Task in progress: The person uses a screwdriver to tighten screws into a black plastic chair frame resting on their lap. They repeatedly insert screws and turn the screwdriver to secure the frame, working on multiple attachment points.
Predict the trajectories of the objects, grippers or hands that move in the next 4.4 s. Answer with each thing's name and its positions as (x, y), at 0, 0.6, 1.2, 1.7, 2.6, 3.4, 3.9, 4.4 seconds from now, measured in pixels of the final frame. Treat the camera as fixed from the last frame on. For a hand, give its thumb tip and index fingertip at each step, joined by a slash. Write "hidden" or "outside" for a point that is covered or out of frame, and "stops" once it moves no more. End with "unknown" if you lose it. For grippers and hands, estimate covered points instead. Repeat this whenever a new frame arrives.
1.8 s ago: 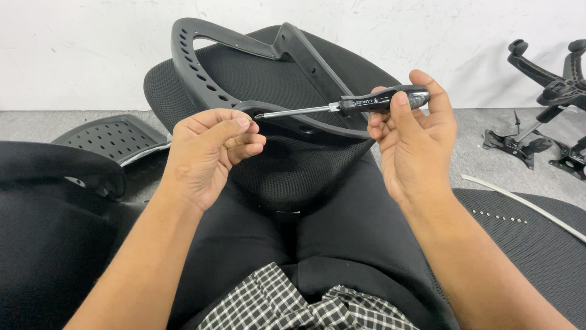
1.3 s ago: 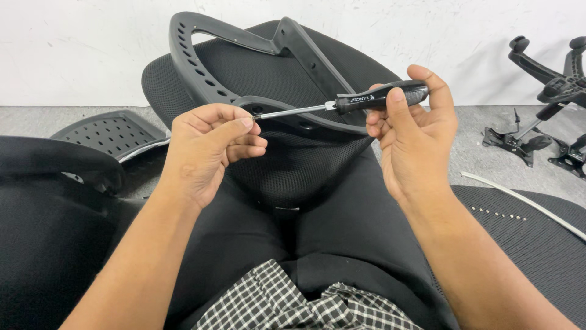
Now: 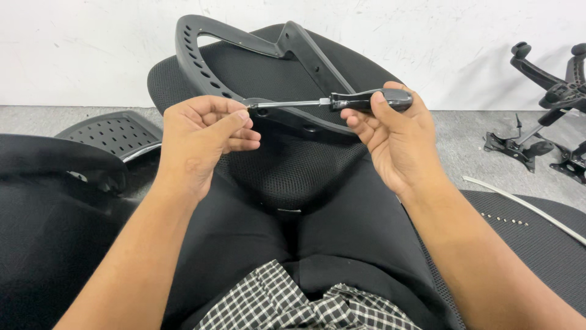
black-handled screwdriver: (341, 102) (357, 97) (360, 99) (359, 104) (359, 96) (362, 79) (359, 79) (354, 77)
black plastic chair frame: (272, 78) (273, 78) (280, 77) (296, 93) (293, 92) stops
small metal screw: (249, 107) (277, 84) (283, 83) (283, 96) (281, 85) (296, 129) stops
left hand: (241, 112)/(245, 114) (254, 82)/(256, 111) (261, 104)/(258, 108) (266, 103)/(263, 106) (288, 111)/(295, 128) (276, 98)/(290, 127) stops
right hand: (380, 91)/(383, 84) (395, 90)/(393, 94) (397, 95)/(397, 99) (395, 100)/(407, 99) (399, 92)/(413, 91) (391, 48)/(402, 30) (382, 55)/(396, 32) (372, 49)/(386, 25)

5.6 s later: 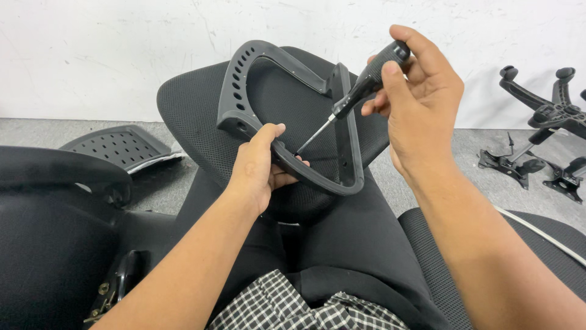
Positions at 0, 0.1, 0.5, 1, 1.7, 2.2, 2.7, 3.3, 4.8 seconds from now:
black-handled screwdriver: (350, 100) (350, 101) (336, 98) (327, 93) (327, 94) (329, 91) (329, 92) (331, 95) (322, 89)
right hand: (387, 70)/(393, 38) (376, 58)/(385, 33) (366, 49)/(365, 21) (349, 51)/(355, 17) (335, 47)/(347, 13) (357, 58)/(359, 17) (335, 50)/(348, 6) (353, 57)/(359, 14) (348, 41)/(337, 13)

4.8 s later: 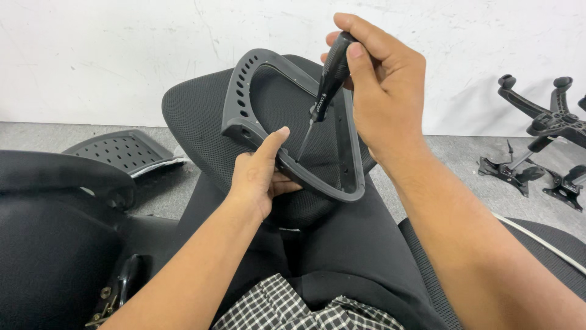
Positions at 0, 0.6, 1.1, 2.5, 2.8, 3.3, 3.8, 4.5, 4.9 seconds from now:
black-handled screwdriver: (325, 96) (326, 101) (328, 100) (324, 106) (319, 103) (320, 100) (319, 103) (330, 106) (354, 73)
left hand: (283, 130)/(286, 155) (289, 125)/(289, 159) (288, 132)/(288, 155) (294, 138)/(291, 155) (294, 141)/(291, 150) (293, 144)/(290, 152) (290, 132)/(291, 154) (287, 134)/(287, 155) (288, 137)/(289, 155)
right hand: (351, 51)/(341, 24) (332, 64)/(344, 32) (356, 60)/(354, 27) (342, 64)/(351, 29) (339, 67)/(343, 33) (339, 71)/(342, 34) (329, 73)/(336, 39) (340, 72)/(358, 46) (384, 20)/(402, 11)

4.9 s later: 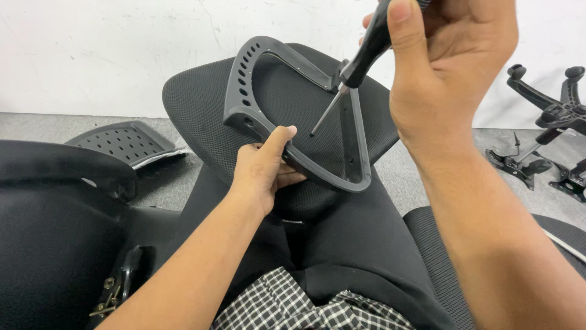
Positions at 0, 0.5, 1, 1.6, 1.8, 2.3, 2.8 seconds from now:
black-handled screwdriver: (361, 62) (392, 95) (409, 117) (429, 165) (426, 171) (436, 204) (422, 203)
black plastic chair frame: (297, 114) (279, 103) (270, 100) stops
left hand: (291, 130)/(293, 149) (260, 108)/(263, 126) (245, 111)/(224, 112) (335, 130)/(320, 127) (390, 156)/(372, 158) (427, 219)/(422, 222) (420, 213)/(414, 218)
right hand: (392, 6)/outside (432, 57)/(458, 35) (470, 101)/(470, 101) (482, 149)/(471, 148) (477, 157)/(466, 156) (462, 185)/(454, 176) (462, 229)/(471, 228)

